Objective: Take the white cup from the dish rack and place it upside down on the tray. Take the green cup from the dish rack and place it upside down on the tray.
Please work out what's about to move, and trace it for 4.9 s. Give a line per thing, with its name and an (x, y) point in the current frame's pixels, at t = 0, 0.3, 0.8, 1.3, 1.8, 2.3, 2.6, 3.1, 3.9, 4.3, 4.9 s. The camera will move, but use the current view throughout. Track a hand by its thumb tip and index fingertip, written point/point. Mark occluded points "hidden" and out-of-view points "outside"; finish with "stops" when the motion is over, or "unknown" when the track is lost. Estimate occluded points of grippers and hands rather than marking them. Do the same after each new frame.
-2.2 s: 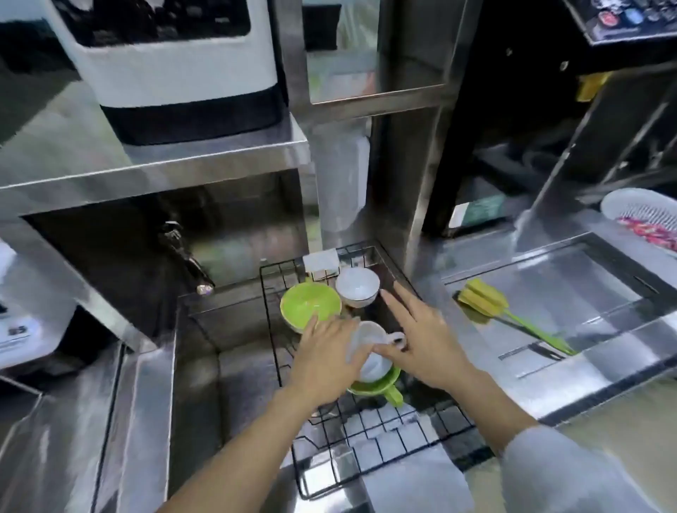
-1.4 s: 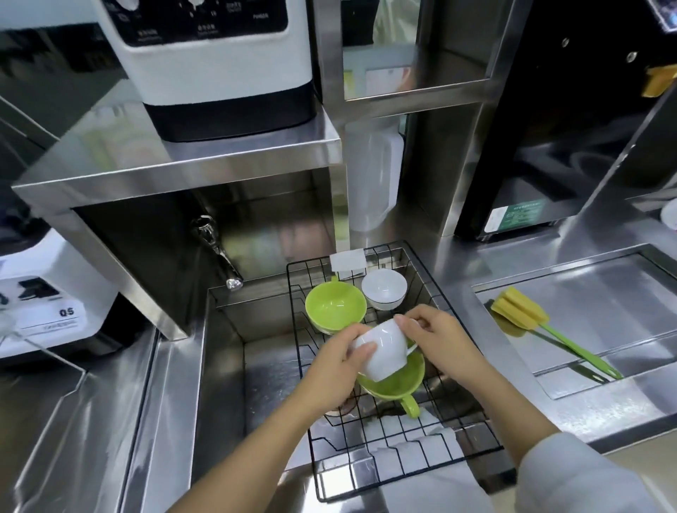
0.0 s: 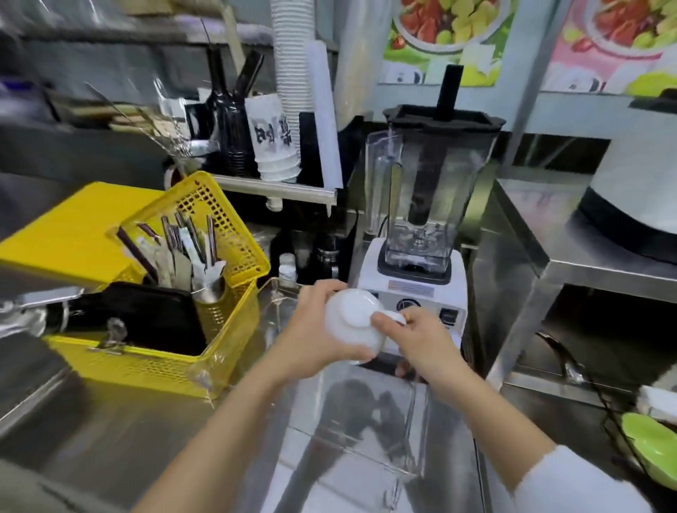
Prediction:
small white cup with white handle: (354, 323) (308, 313) (293, 304) (286, 305) stops
large green cup: outside outside outside outside outside outside outside outside (401, 315) (374, 327) (365, 340)
left hand: (377, 356)/(354, 286) (315, 331)/(311, 292) (307, 310)/(294, 263) (559, 356)/(542, 293) outside outside outside outside (421, 342)/(401, 277) (392, 347)/(366, 284) (390, 343)/(381, 312)
right hand: (369, 313)/(387, 332) (309, 335)/(323, 317) (304, 330)/(317, 284) (514, 358)/(524, 303) outside outside outside outside (433, 369)/(449, 294) (385, 358)/(394, 306) (383, 359)/(389, 315)

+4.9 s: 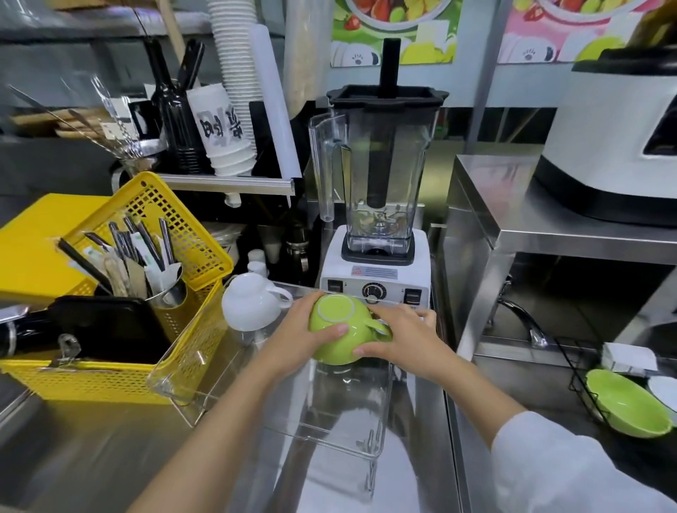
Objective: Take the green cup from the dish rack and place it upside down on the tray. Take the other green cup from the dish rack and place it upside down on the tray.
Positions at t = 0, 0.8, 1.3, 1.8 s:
large green cup: (341, 329) (284, 323) stops
large green cup: (627, 403) (627, 403) (627, 403) (632, 416)
left hand: (353, 329)/(344, 300) (617, 349)/(601, 303) (647, 426)/(645, 382) (620, 432)/(621, 432)
right hand: (348, 346)/(352, 302) (587, 349)/(584, 300) (661, 434)/(659, 375) (657, 461)/(649, 443)

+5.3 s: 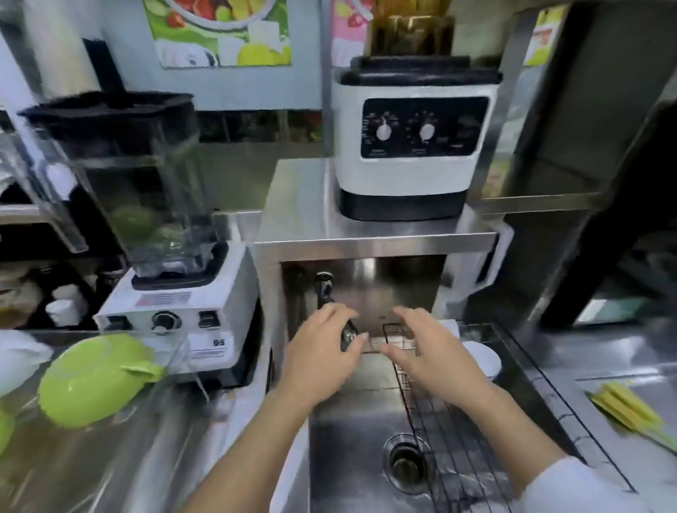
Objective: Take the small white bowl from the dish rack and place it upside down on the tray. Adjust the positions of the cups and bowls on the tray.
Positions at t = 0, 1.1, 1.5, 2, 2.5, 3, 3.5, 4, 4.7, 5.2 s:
white bowl-shaped cup with gold handle: (481, 361) (493, 387) (494, 386) (297, 358) outside (30, 464) (44, 471) stops
left hand: (366, 331)/(360, 311) (475, 390)/(479, 393) (471, 371)/(475, 374) (271, 346)/(291, 340) outside/(6, 382) (12, 434)/(42, 416) (6, 437)/(28, 428) outside outside outside
right hand: (377, 342)/(388, 303) (505, 395)/(496, 395) (493, 369)/(494, 362) (298, 419)/(296, 319) outside/(27, 372) outside/(54, 421) outside/(53, 415) (134, 410)/(133, 388) (133, 362)/(121, 361) outside

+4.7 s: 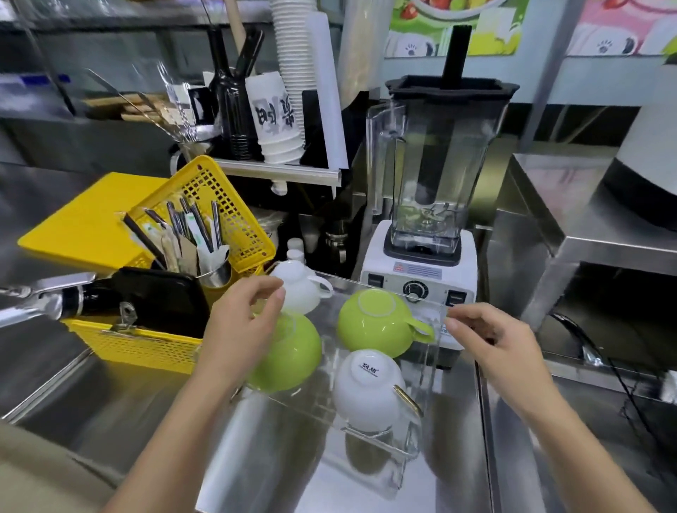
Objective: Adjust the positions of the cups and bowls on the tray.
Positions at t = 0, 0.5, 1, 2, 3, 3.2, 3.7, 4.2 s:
large green cup: (286, 352) (286, 352) (267, 346) (261, 340) (253, 343) (246, 338) stops
left hand: (281, 287)/(286, 281) (247, 313)/(263, 295) (241, 321)/(249, 321) (260, 346)/(260, 348) (262, 346)/(272, 304) (301, 362)/(316, 328) (368, 413)/(382, 341) (360, 383)/(367, 328)
right hand: (443, 322)/(440, 318) (278, 347)/(288, 317) (250, 373)/(271, 305) (244, 392)/(273, 310) (315, 352)/(319, 289) (369, 393)/(375, 343) (404, 402)/(403, 386) (402, 383)/(410, 357)

